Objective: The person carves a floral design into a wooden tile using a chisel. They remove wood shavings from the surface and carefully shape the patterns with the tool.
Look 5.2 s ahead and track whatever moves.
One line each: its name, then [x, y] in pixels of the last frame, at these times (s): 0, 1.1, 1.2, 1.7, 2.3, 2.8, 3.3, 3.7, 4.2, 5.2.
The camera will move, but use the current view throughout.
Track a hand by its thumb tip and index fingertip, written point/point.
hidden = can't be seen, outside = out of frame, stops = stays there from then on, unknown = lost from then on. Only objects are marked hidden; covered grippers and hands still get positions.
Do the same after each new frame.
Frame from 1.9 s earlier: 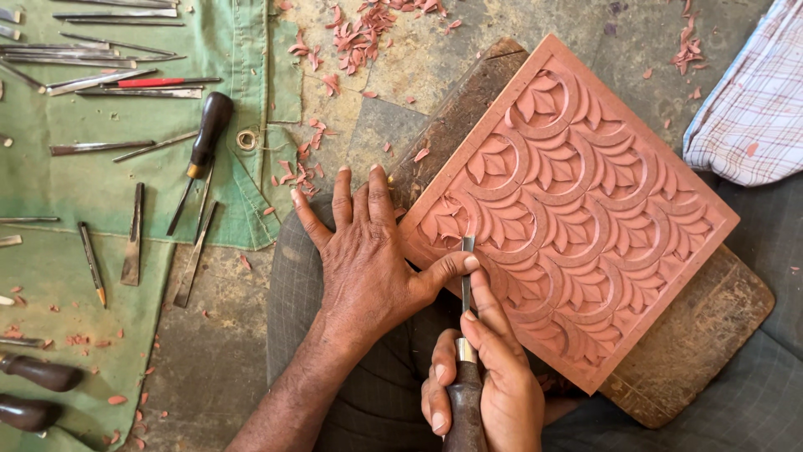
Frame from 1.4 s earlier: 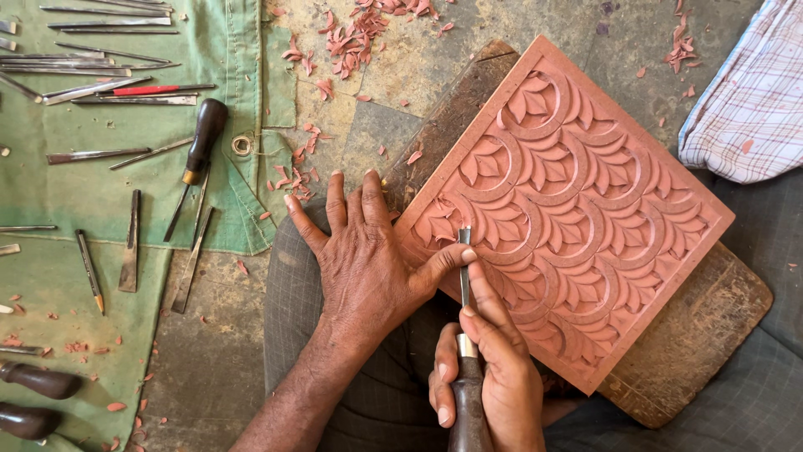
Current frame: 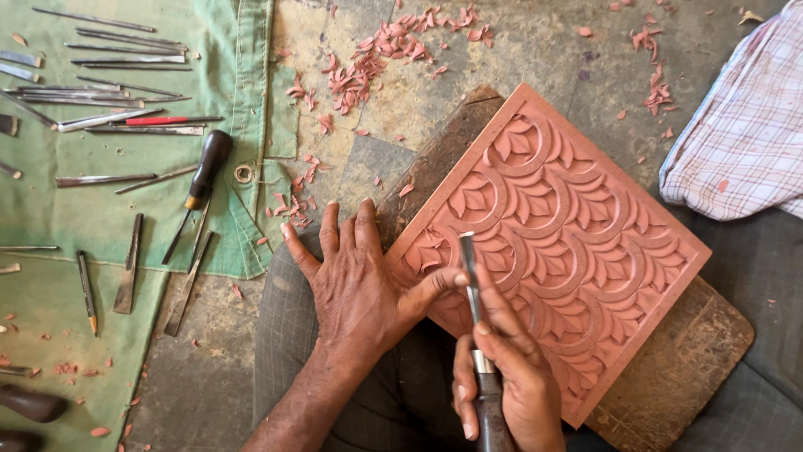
chisel with dark wooden handle: [483, 360] [480, 339] [482, 336] [484, 329] [498, 338] [480, 338] [483, 335] [489, 332] [477, 337] [477, 333]
left hand: [461, 281]/[358, 204] [491, 270]/[401, 164] [494, 268]/[401, 163] [495, 260]/[400, 167] [499, 260]/[398, 168] [491, 268]/[402, 166] [490, 265]/[398, 169] [493, 257]/[399, 169] [491, 264]/[400, 169] [489, 262]/[400, 171]
right hand: [487, 330]/[476, 267] [496, 316]/[490, 262] [497, 313]/[490, 259] [501, 304]/[490, 255] [511, 312]/[495, 252] [494, 316]/[485, 261] [495, 311]/[483, 254] [500, 307]/[488, 258] [490, 314]/[482, 254] [494, 308]/[484, 261]

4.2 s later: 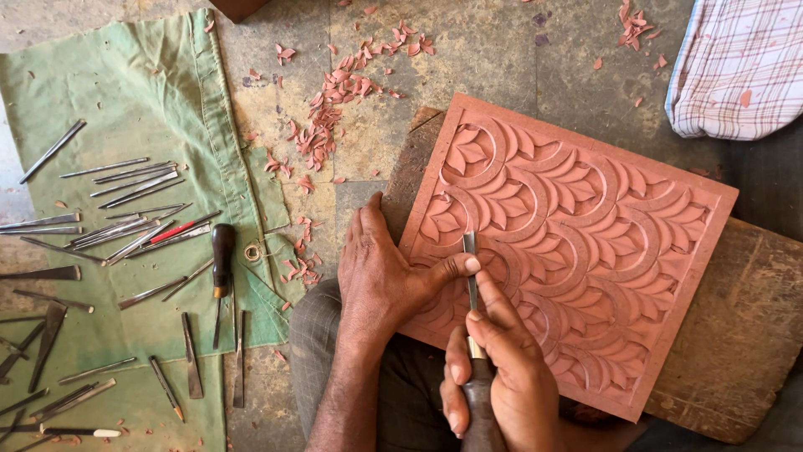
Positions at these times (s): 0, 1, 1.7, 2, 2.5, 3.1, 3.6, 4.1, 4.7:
chisel with dark wooden handle: [478, 347] [477, 343] [478, 347] [478, 345] [476, 340] [497, 340] [508, 322] [472, 354] [482, 348]
left hand: [476, 269]/[371, 199] [473, 268]/[371, 202] [474, 270]/[371, 201] [474, 269]/[371, 201] [472, 264]/[369, 200] [473, 257]/[364, 202] [466, 238]/[373, 220] [471, 271]/[365, 202] [472, 261]/[366, 207]
right hand: [482, 321]/[469, 261] [484, 314]/[473, 267] [484, 319]/[471, 265] [486, 316]/[472, 262] [482, 311]/[471, 262] [494, 314]/[473, 256] [496, 293]/[465, 237] [474, 326]/[478, 270] [481, 315]/[470, 259]

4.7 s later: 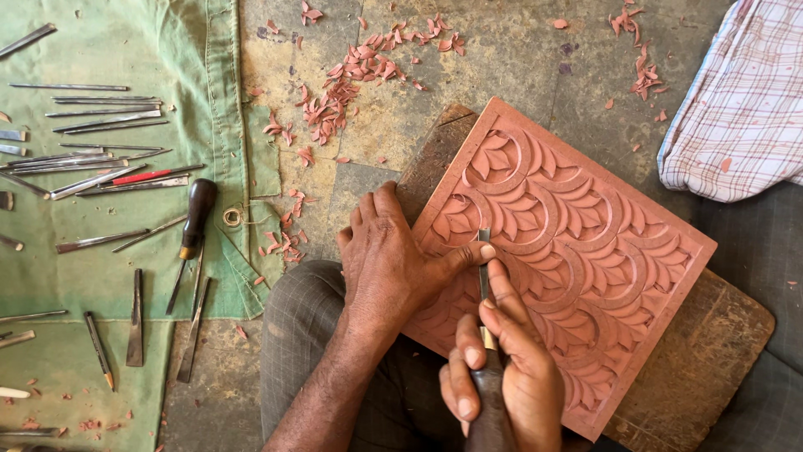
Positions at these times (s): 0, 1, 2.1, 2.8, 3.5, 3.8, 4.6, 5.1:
chisel with dark wooden handle: [489, 339] [607, 296] [505, 343] [598, 272] [504, 339] [514, 337] [566, 284] [536, 328]
left hand: [491, 255]/[388, 187] [506, 268]/[390, 179] [497, 257]/[388, 183] [509, 278]/[388, 176] [500, 257]/[390, 181] [500, 256]/[392, 186] [508, 242]/[395, 199] [515, 253]/[392, 182]
right hand: [496, 308]/[484, 254] [606, 267]/[561, 199] [502, 315]/[490, 254] [593, 244]/[546, 182] [504, 310]/[499, 254] [511, 307]/[495, 251] [544, 251]/[496, 208] [529, 297]/[512, 239]

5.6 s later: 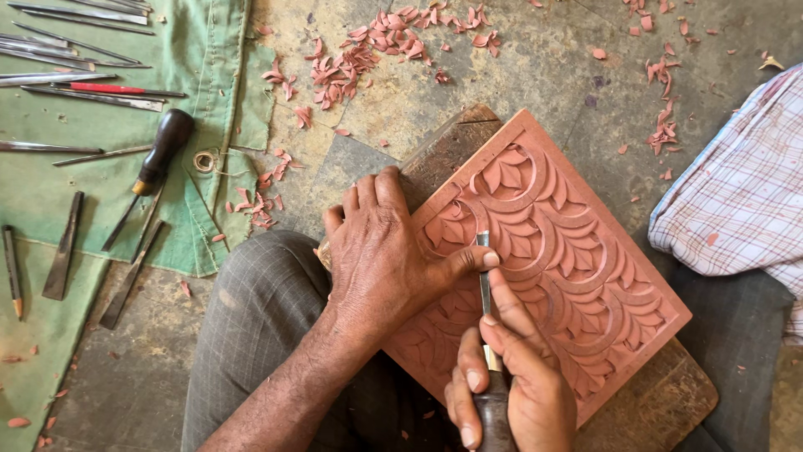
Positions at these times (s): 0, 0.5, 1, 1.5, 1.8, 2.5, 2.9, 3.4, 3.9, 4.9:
chisel with dark wooden handle: [493, 358] [536, 342] [607, 296] [494, 361] [498, 354] [567, 322] [586, 296] [530, 341] [555, 317] [588, 282]
left hand: [494, 268]/[389, 173] [503, 251]/[392, 189] [501, 269]/[392, 191] [492, 269]/[394, 189] [487, 260]/[395, 193] [507, 257]/[392, 192] [502, 267]/[392, 196] [495, 258]/[391, 195] [496, 241]/[392, 202] [507, 270]/[396, 194]
right hand: [496, 329]/[488, 263] [526, 313]/[496, 254] [594, 258]/[556, 183] [495, 332]/[490, 267] [496, 324]/[488, 263] [549, 291]/[507, 242] [573, 259]/[533, 192] [520, 310]/[491, 250] [539, 290]/[502, 237] [575, 251]/[529, 190]

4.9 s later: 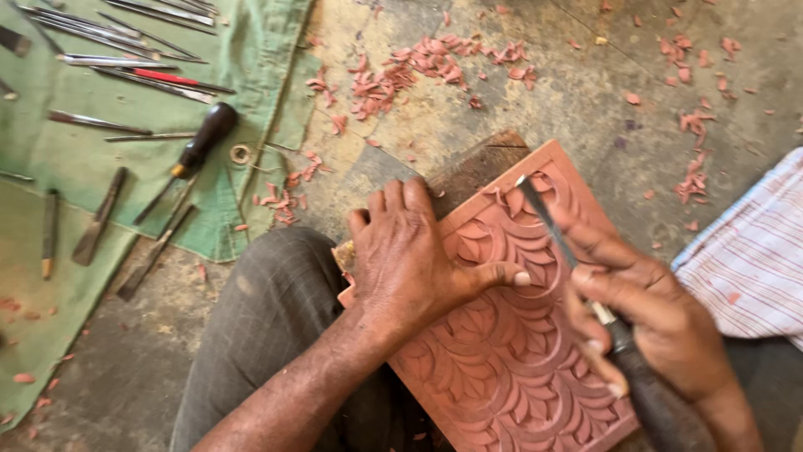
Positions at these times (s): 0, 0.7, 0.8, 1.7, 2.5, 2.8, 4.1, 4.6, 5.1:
chisel with dark wooden handle: [602, 311] [546, 362] [555, 356] [591, 325] [582, 326] [586, 333] [576, 334] [626, 334] [551, 366]
left hand: [522, 290]/[421, 203] [517, 273]/[419, 206] [518, 270]/[419, 210] [514, 250]/[419, 211] [504, 246]/[417, 210] [513, 253]/[423, 211] [507, 251]/[421, 208] [515, 261]/[420, 210] [520, 274]/[423, 208]
right hand: [593, 279]/[553, 215] [536, 336]/[516, 271] [541, 329]/[515, 267] [568, 295]/[520, 253] [559, 298]/[514, 251] [567, 302]/[523, 253] [559, 302]/[515, 256] [612, 303]/[570, 242] [541, 334]/[518, 272]

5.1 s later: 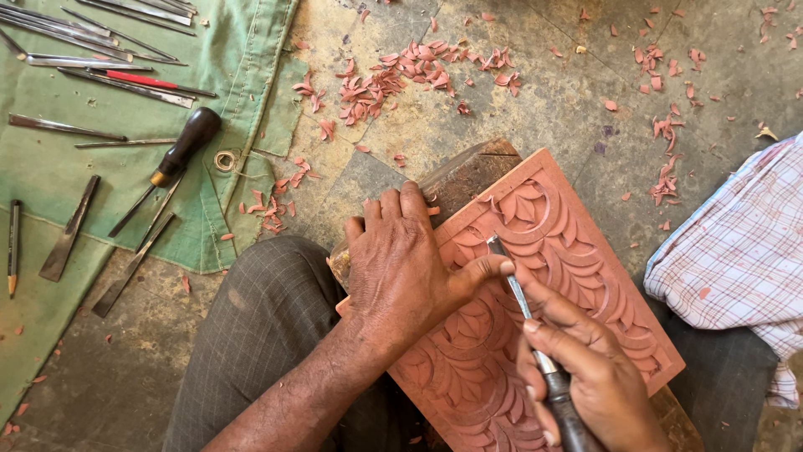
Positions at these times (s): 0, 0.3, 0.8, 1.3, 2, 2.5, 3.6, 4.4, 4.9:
chisel with dark wooden handle: [545, 359] [545, 352] [572, 333] [611, 326] [580, 327] [591, 313] [507, 397] [547, 359] [556, 358]
left hand: [513, 270]/[415, 208] [508, 260]/[419, 211] [504, 251]/[417, 215] [510, 272]/[420, 208] [513, 258]/[418, 200] [508, 252]/[418, 204] [512, 308]/[410, 186] [519, 271]/[412, 191] [517, 270]/[417, 200]
right hand: [534, 329]/[510, 269] [534, 326]/[507, 269] [552, 304]/[510, 256] [582, 284]/[527, 243] [562, 294]/[517, 252] [569, 284]/[520, 248] [513, 368]/[509, 297] [540, 331]/[508, 274] [545, 326]/[512, 272]

